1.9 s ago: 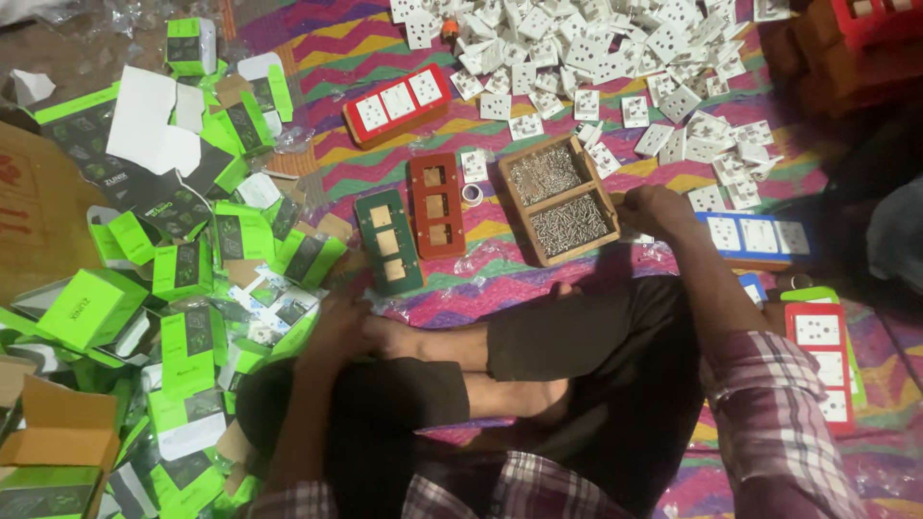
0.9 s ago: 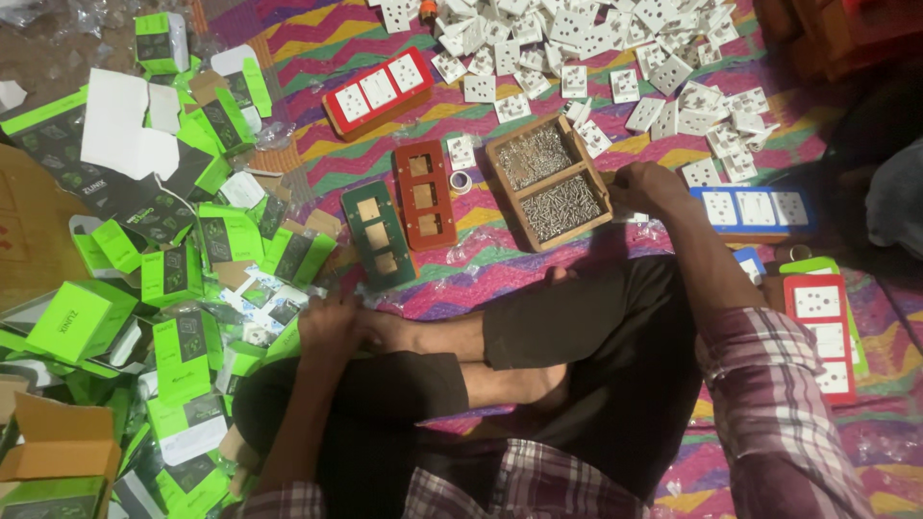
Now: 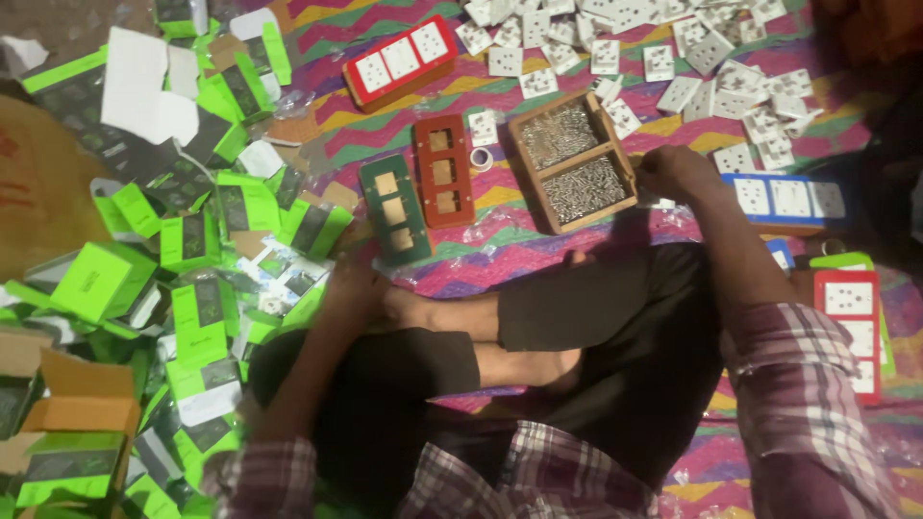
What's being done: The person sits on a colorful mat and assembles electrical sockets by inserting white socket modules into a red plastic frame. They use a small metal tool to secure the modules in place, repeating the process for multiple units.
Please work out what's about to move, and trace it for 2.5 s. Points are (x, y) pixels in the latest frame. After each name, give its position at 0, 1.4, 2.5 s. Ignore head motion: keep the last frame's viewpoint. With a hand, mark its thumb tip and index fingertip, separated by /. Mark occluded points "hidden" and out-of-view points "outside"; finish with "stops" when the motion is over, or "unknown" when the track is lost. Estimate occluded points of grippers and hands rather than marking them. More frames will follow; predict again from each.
left hand: (388, 307)/(378, 284) (388, 286)/(386, 281) (398, 300)/(389, 291)

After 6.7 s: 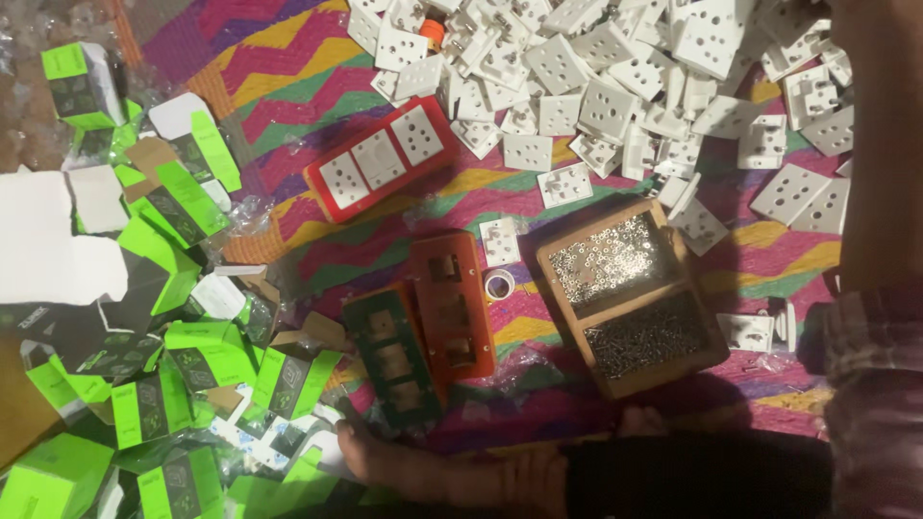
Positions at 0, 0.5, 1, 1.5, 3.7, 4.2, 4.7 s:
handful of white socket modules: hidden hidden hidden (682, 2) (760, 400) stops

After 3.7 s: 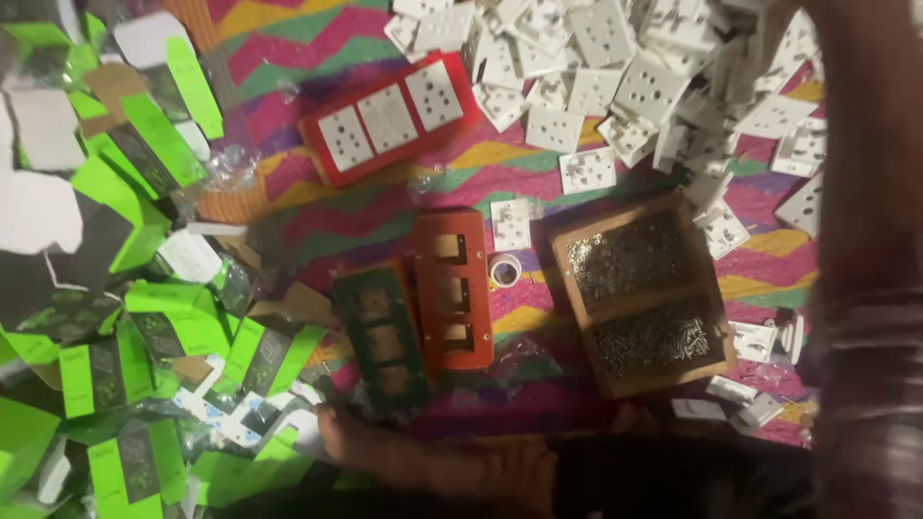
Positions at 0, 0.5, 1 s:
left hand: (593, 506)/(545, 447) (593, 502)/(546, 446) (582, 489)/(541, 440)

